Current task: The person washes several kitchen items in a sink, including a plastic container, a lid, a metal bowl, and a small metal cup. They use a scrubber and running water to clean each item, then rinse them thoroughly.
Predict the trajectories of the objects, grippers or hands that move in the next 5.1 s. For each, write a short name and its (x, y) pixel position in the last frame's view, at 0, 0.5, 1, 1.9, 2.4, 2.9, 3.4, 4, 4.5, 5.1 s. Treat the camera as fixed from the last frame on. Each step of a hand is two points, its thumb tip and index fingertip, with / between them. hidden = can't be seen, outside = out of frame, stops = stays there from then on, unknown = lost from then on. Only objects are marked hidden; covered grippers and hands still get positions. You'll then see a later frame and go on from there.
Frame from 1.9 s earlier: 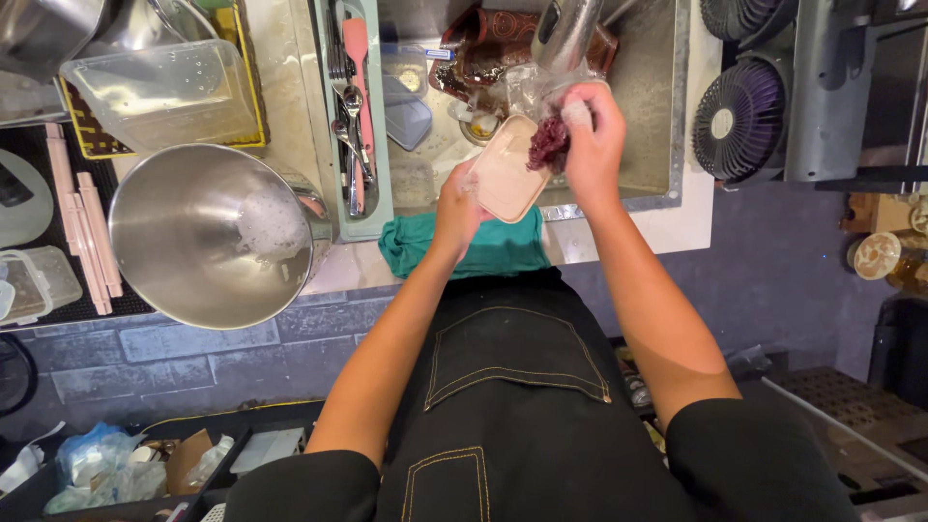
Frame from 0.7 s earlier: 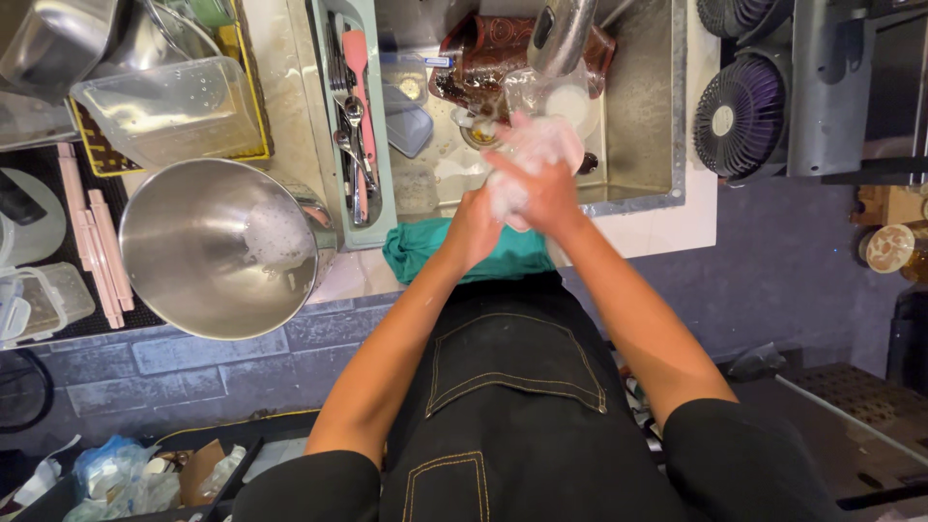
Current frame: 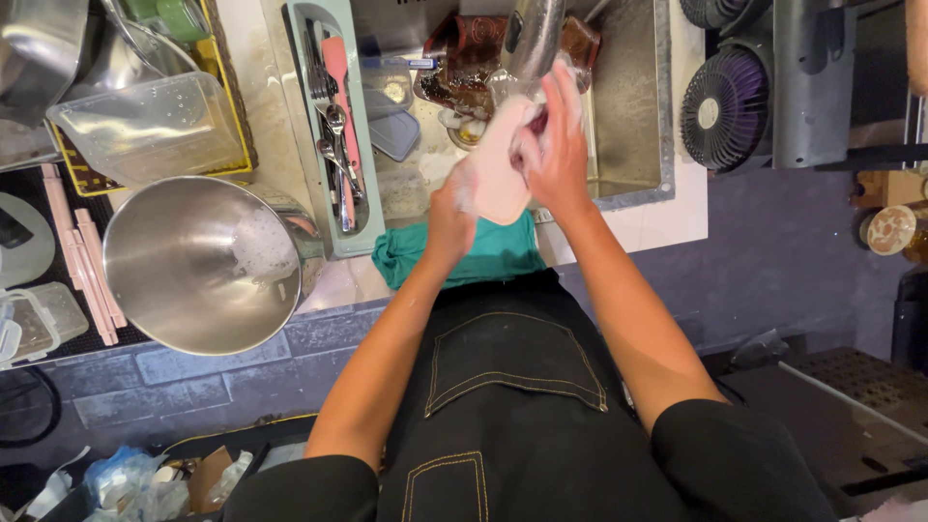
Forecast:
pink rectangular lid: (502, 162) (497, 145) (561, 160) (430, 168) (409, 170) (401, 145) stops
dark red mesh scrubber: (536, 125) (493, 200) (517, 188) (551, 169) (588, 150) (628, 137) (554, 114) (564, 118) (573, 115) (584, 110)
pale blue rectangular lid: (392, 132) (392, 132) (392, 132) (392, 132) (392, 132) (408, 122) (531, 140) (546, 147) (533, 147) (568, 153)
left hand: (474, 180)/(482, 158) (456, 166)/(450, 147) (541, 181)/(539, 175) (427, 168)/(426, 163) (426, 139)/(441, 137) (414, 125)/(411, 124) (534, 163)/(524, 138) (531, 174)/(529, 138) (527, 159)/(516, 130) (548, 142)/(543, 131)
right hand: (527, 129)/(539, 90) (503, 191)/(500, 194) (574, 127)/(569, 97) (559, 131)/(541, 127) (596, 114)/(582, 113) (638, 101)/(617, 108) (532, 111)/(532, 103) (554, 102)/(554, 62) (545, 127)/(559, 89) (587, 119)/(573, 89)

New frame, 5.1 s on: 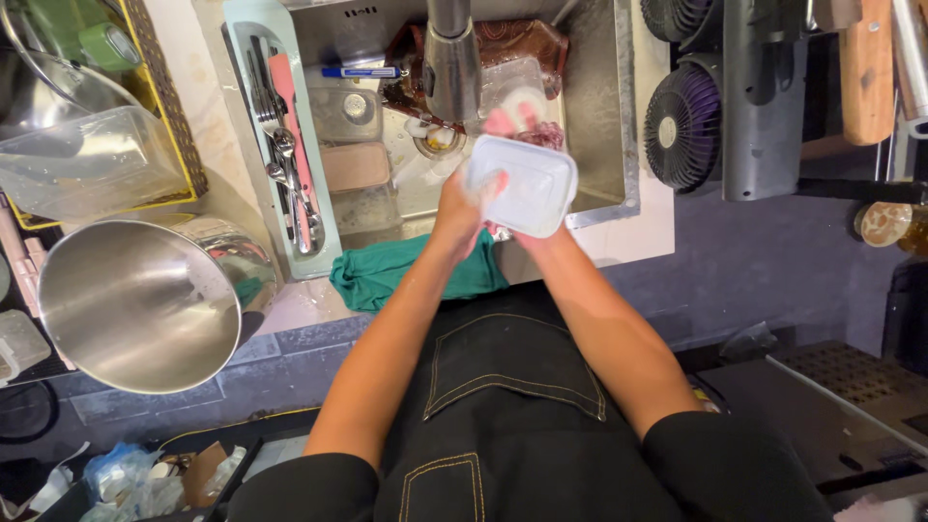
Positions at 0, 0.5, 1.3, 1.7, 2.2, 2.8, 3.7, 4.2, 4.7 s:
dark red mesh scrubber: (541, 138) (466, 144) (397, 149) (365, 127) (428, 205) (480, 181) (459, 228) (480, 221) (205, 256)
pale blue rectangular lid: (521, 186) (541, 176) hidden hidden (361, 162) stops
small clear plastic container: (348, 112) (348, 112) (348, 112) (344, 115) (378, 173) (435, 189) (443, 202) (446, 207) (461, 190)
left hand: (502, 172)/(500, 159) (511, 168)/(508, 156) (360, 212)/(362, 201) (348, 215)/(360, 205) (367, 179)/(383, 163) (454, 204)/(425, 145) (451, 209)/(433, 153) (436, 205)/(443, 161) (458, 224)/(484, 199)
right hand: (544, 147)/(529, 116) (550, 148)/(525, 124) (389, 116)/(381, 128) (356, 90)/(352, 99) (423, 223)/(414, 213) (497, 170)/(482, 153) (467, 238)/(450, 211) (482, 195)/(472, 186) (219, 267)/(233, 249)

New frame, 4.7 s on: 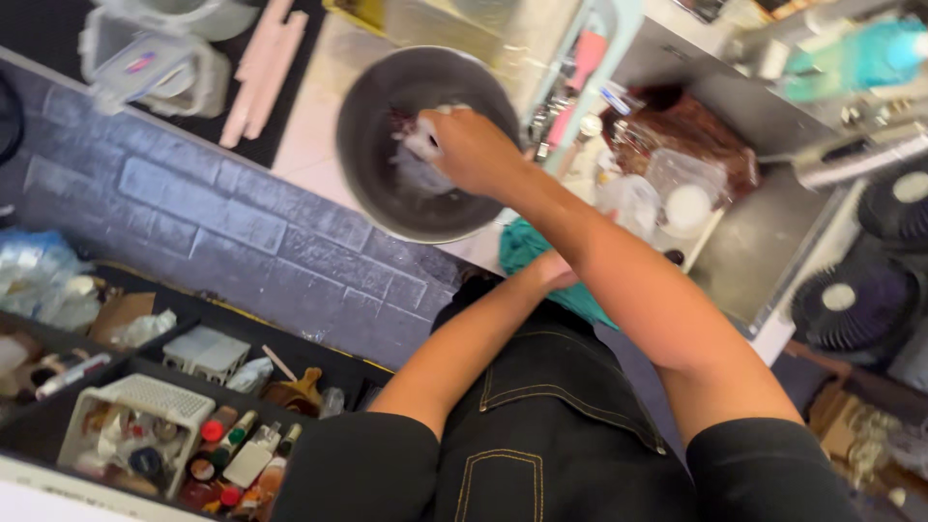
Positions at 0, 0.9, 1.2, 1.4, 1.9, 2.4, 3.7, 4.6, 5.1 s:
dark red mesh scrubber: (407, 128) (418, 192) (420, 179) (449, 160) (677, 208) (678, 193) hidden (677, 215) hidden
small clear plastic container: (626, 207) (638, 202) (604, 210) (598, 231) (661, 209) (643, 187) (678, 194) (662, 188) (686, 193)
left hand: (599, 233)/(623, 226) (608, 222)/(622, 202) (605, 224)/(633, 206) (613, 185)/(630, 196) (654, 184)/(676, 188) (638, 163)/(658, 178) (689, 186)/(686, 139) (660, 172)/(659, 144) (684, 176)/(689, 134)
right hand: (416, 146)/(430, 138) (408, 178)/(428, 161) (421, 198)/(411, 181) (435, 147)/(432, 154) (691, 189)/(688, 182) (675, 204)/(684, 173) (650, 211)/(668, 186) (664, 230)/(668, 211) (664, 206)/(656, 181)

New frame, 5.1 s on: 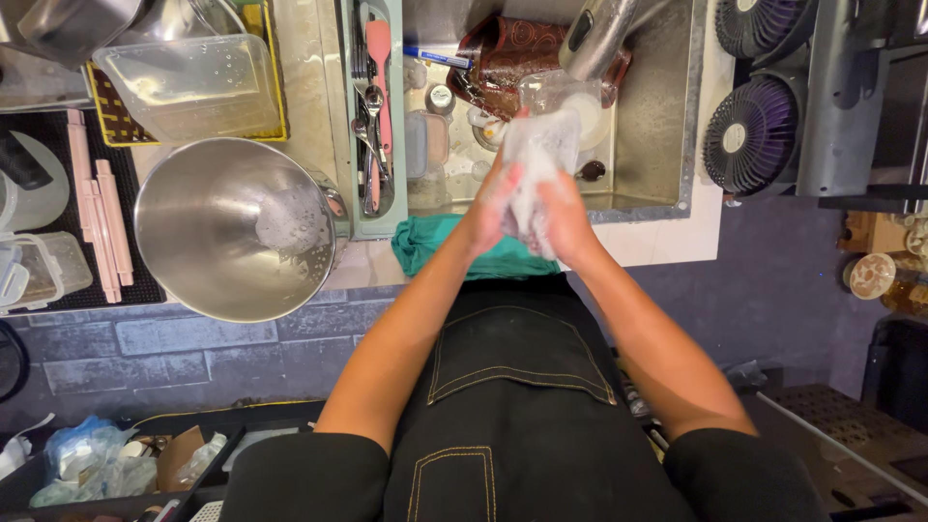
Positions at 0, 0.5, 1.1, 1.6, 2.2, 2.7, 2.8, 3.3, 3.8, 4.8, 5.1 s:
dark red mesh scrubber: hidden hidden hidden (617, 89) (648, 121) (622, 164) (627, 164) (682, 106) (639, 141) (587, 148) (611, 166)
small clear plastic container: (538, 171) (534, 166) (538, 156) (601, 147) (682, 156) (660, 116) (661, 117) (668, 147) (621, 153) (566, 153) (585, 154)
left hand: (518, 163)/(522, 110) (514, 148)/(517, 109) (489, 147)/(516, 141) (566, 172)/(560, 136) (637, 163)/(632, 145) (622, 144)/(613, 121) (616, 160)/(620, 132) (609, 134)/(606, 120) (563, 135)/(578, 126) (575, 185)/(569, 171) (561, 146)/(564, 149)
right hand: (538, 184)/(523, 162) (523, 187)/(535, 134) (575, 142)/(568, 135) (594, 93)/(579, 101) (644, 90)/(630, 111) (630, 131)/(616, 134) (648, 131)/(635, 123) (720, 43)/(675, 67) (625, 100)/(609, 107) (586, 120)/(577, 121) (588, 113)/(571, 121)

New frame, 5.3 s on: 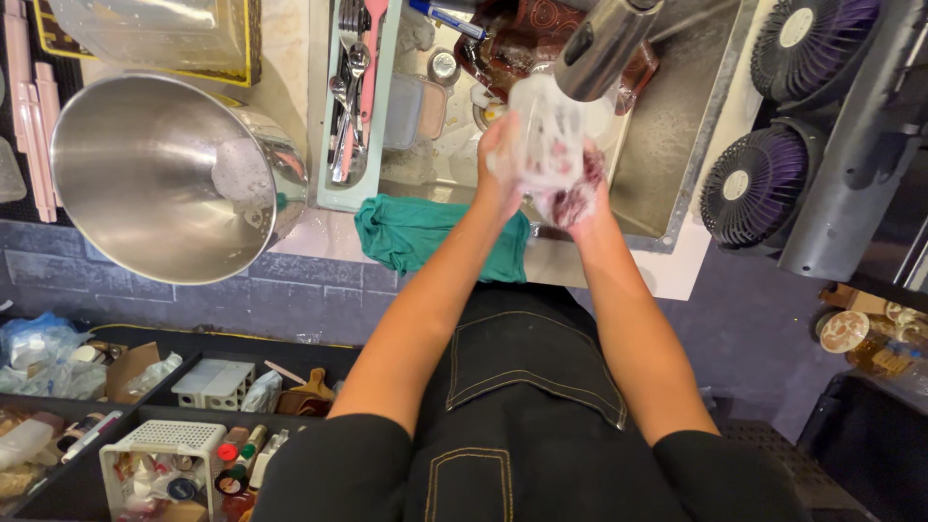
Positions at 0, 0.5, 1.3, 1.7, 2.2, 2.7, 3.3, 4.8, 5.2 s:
dark red mesh scrubber: (579, 191) (634, 207) (644, 187) (636, 189) (590, 169) (615, 112) hidden (606, 140) (575, 146)
small clear plastic container: (545, 138) (544, 164) (556, 147) stops
small metal cup: (444, 67) (444, 67) (444, 67) (478, 102) (504, 117) (508, 138) (527, 119) (500, 112) (500, 154)
left hand: (512, 121)/(530, 119) (530, 183)/(533, 182) (485, 92)/(489, 81) (493, 127)/(501, 114) (522, 115)/(521, 96) (499, 96)/(528, 108) (507, 74)/(546, 91) (525, 109)/(513, 89) (488, 119)/(517, 134)
right hand: (578, 137)/(557, 137) (671, 169)/(635, 171) (649, 170)/(643, 154) (635, 172)/(633, 154) (607, 154)/(597, 134) (621, 122)/(658, 75) outside (620, 145)/(637, 105) (589, 156)/(612, 114)

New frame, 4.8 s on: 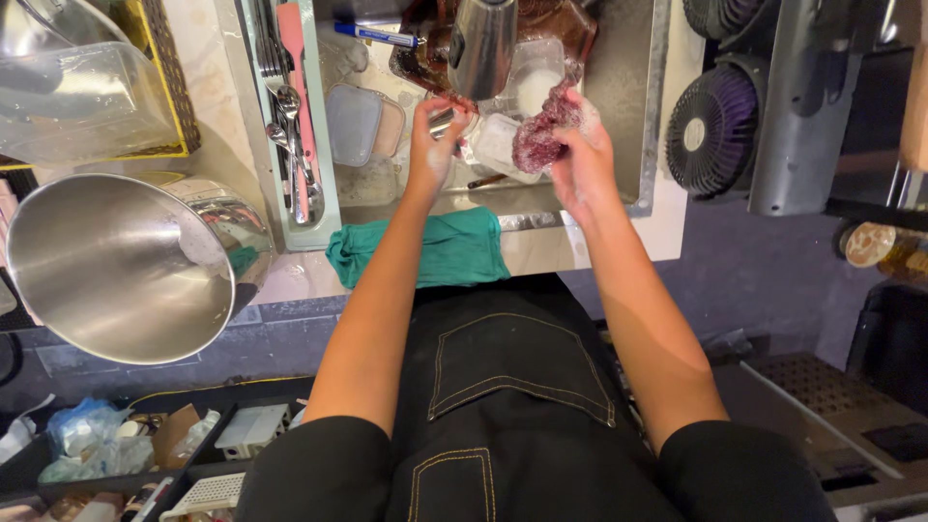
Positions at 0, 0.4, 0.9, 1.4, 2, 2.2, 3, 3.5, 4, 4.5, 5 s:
dark red mesh scrubber: (545, 130) (499, 156) (449, 187) (461, 190) (460, 192) (448, 195) (455, 131) outside outside outside outside
small metal cup: (444, 122) (443, 172) (427, 174) (428, 183) (442, 192) (453, 228) (401, 177) (397, 195) (398, 201) (398, 202) (411, 203)
left hand: (462, 117)/(447, 99) (420, 142)/(452, 150) (428, 154)/(436, 152) (455, 192)/(436, 165) (446, 192)/(446, 163) (451, 214)/(464, 212) (399, 185)/(395, 162) (400, 202)/(393, 175) (397, 207)/(392, 181) (396, 209)/(394, 182) (406, 216)/(402, 184)
right hand: (558, 133)/(567, 89) (518, 161)/(531, 114) (444, 197)/(440, 168) (454, 189)/(442, 174) (469, 183)/(468, 162) (451, 181)/(448, 163) (460, 116)/(454, 111) outside outside outside (453, 82)/(454, 64)

